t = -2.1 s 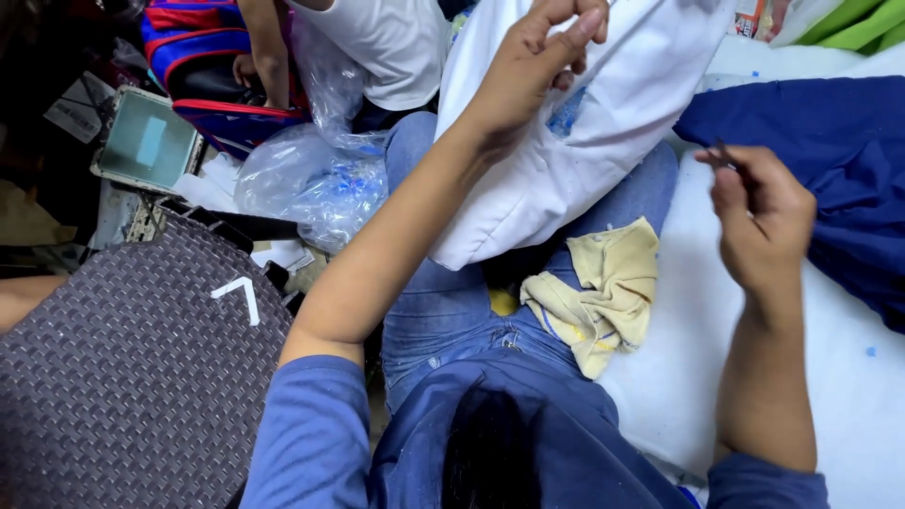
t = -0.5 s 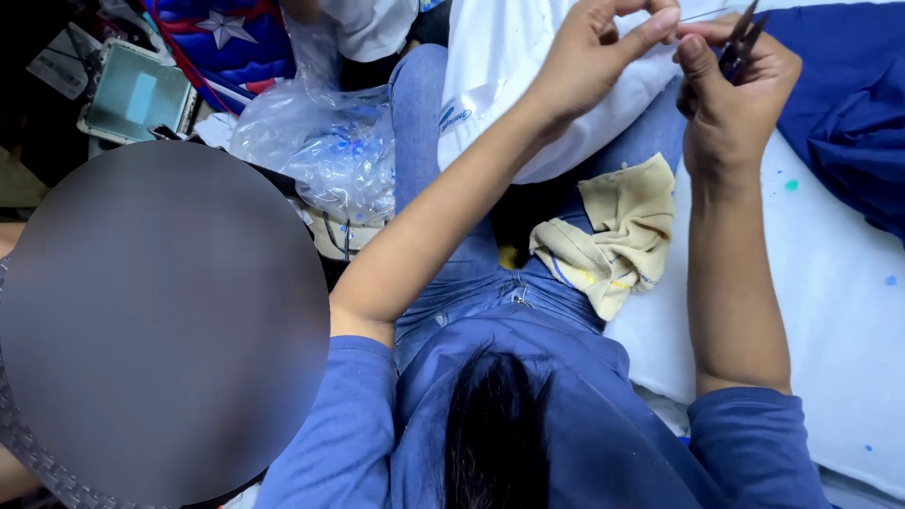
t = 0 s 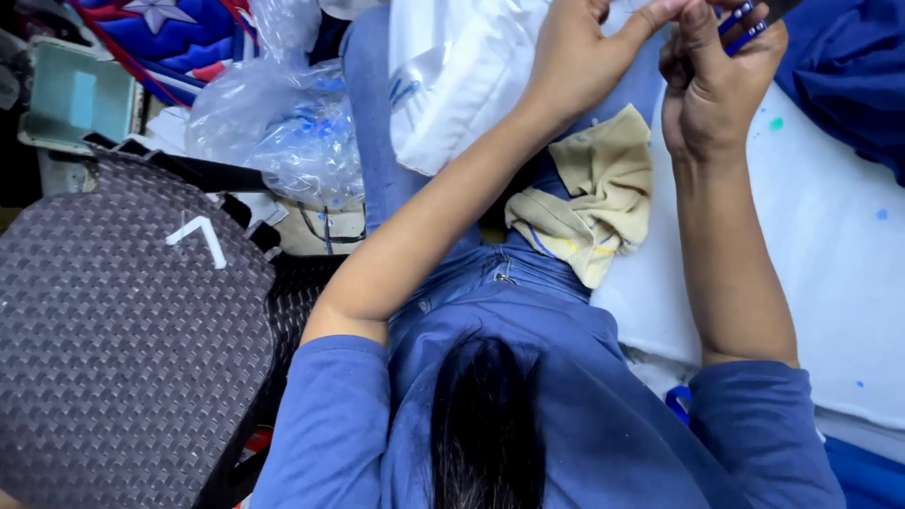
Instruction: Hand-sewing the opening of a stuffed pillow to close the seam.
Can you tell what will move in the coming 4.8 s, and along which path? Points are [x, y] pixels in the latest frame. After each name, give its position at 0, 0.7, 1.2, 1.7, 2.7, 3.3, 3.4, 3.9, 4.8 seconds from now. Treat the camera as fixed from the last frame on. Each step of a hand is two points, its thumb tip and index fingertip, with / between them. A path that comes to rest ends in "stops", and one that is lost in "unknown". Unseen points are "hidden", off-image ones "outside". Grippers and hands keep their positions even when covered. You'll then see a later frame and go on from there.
white stuffed pillow: [474, 64] [474, 64] [474, 64] [474, 64] outside outside outside outside outside
blue thread snips: [744, 20] [736, 118] [788, 96] [774, 116] [747, 153] stops
left hand: [668, 9]/[657, 1] outside outside outside [504, 39]/[512, 25] [507, 9]/outside [511, 9]/outside outside [520, 46]/[519, 14]
right hand: [700, 11]/[710, 11] [766, 114]/[741, 101] [742, 138]/[763, 88] [586, 21]/outside [541, 6]/outside [537, 6]/outside [535, 7]/outside [537, 5]/[536, 4] outside

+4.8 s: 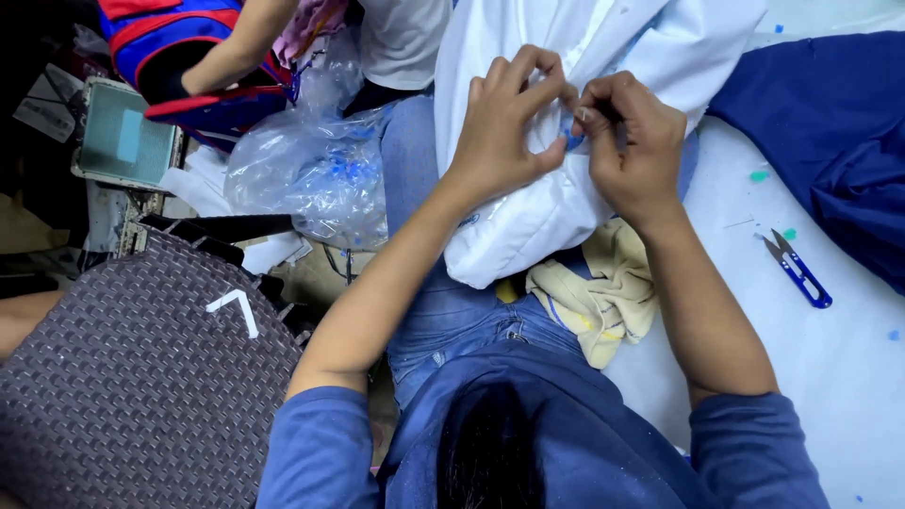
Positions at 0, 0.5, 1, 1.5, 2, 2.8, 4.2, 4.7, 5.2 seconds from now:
white stuffed pillow: [583, 92] [568, 87] [570, 93] [569, 100] [570, 103] [563, 113] [565, 100] stops
left hand: [560, 146]/[562, 120] [561, 151]/[547, 131] [553, 141]/[538, 134] [554, 139]/[571, 120] [550, 150]/[559, 132] [547, 166]/[558, 152] [546, 160]/[549, 155] [552, 147]/[552, 142] [557, 147]/[551, 149]
right hand: [591, 109]/[587, 105] [610, 112]/[605, 106] [565, 139]/[568, 135] [565, 141]/[567, 136] [566, 142]/[571, 135] [570, 163]/[577, 157] [565, 131]/[568, 140] [566, 145]/[568, 145] [559, 145]/[568, 149]

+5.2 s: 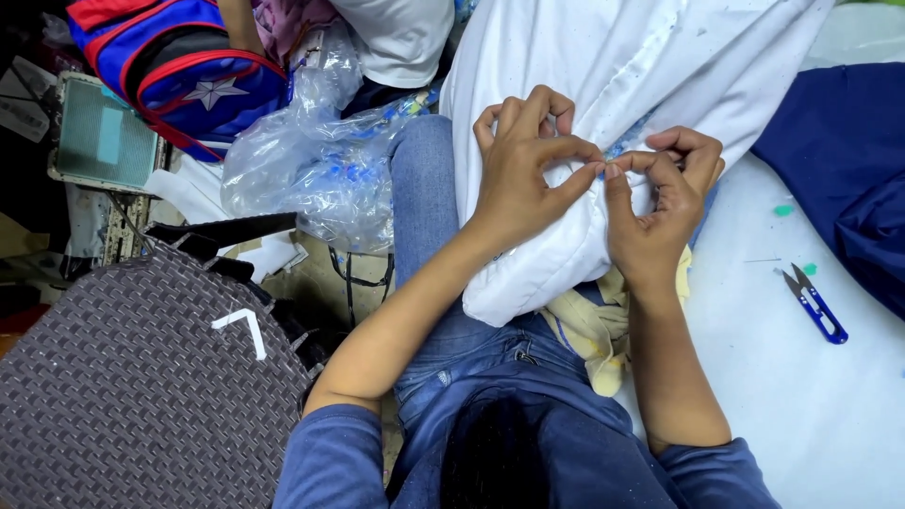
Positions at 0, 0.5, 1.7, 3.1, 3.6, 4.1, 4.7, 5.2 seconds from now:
white stuffed pillow: [615, 120] [617, 120] [618, 113] [643, 87] [655, 75] [656, 62] [655, 78] [662, 73]
left hand: [604, 169]/[597, 169] [579, 168]/[572, 164] [603, 179]/[619, 156] [628, 149]/[617, 146] [649, 132]/[634, 130] [653, 129]/[631, 120] [638, 136]/[638, 141] [651, 102]/[632, 157]
right hand: [605, 166]/[614, 169] [605, 172]/[610, 164] [611, 180]/[618, 164] [781, 130]/[795, 128] [691, 187]/[726, 133] [639, 160]/[675, 112] [667, 152]/[658, 131] [652, 124]/[658, 139]

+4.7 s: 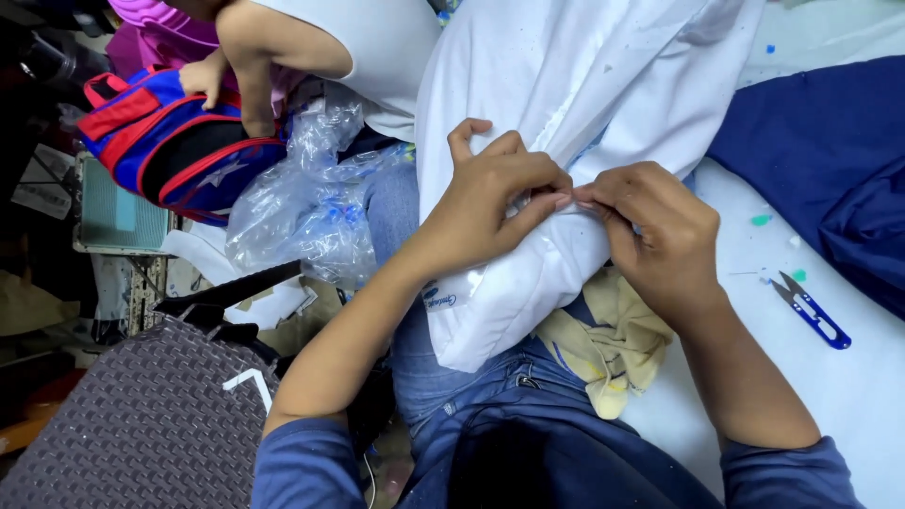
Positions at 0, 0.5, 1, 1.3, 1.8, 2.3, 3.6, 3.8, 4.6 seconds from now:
white stuffed pillow: [573, 141] [576, 139] [580, 142] [572, 154] [567, 168] stops
left hand: [565, 199]/[567, 202] [562, 175]/[565, 216] [556, 211]/[554, 177] [532, 240]/[558, 198] [530, 258]/[553, 209] [540, 270]/[555, 212] [539, 219]/[528, 227] [537, 218]/[527, 222] [543, 228]/[532, 233]
right hand: [599, 206]/[584, 190] [575, 187]/[586, 197] [558, 210]/[564, 203] [569, 212]/[573, 203] [565, 204]/[567, 203] [557, 216]/[558, 209] [568, 217]/[572, 214] [561, 219]/[560, 211] [555, 214]/[558, 206]

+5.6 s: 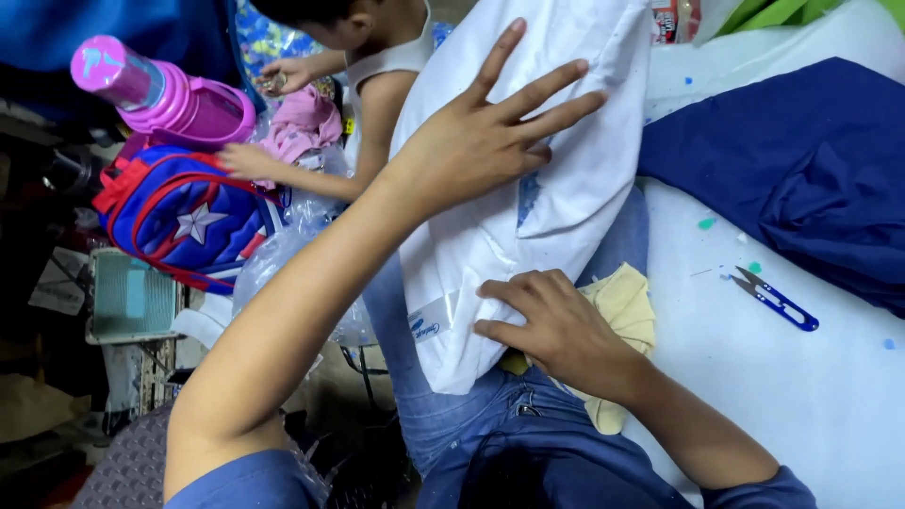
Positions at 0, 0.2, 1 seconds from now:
white stuffed pillow: [523, 177] [518, 171] [460, 145]
left hand: [547, 148]/[543, 151] [486, 116]/[501, 108] [435, 186]/[444, 201]
right hand: [501, 335]/[487, 324] [494, 352]/[495, 350] [568, 135]/[578, 117]

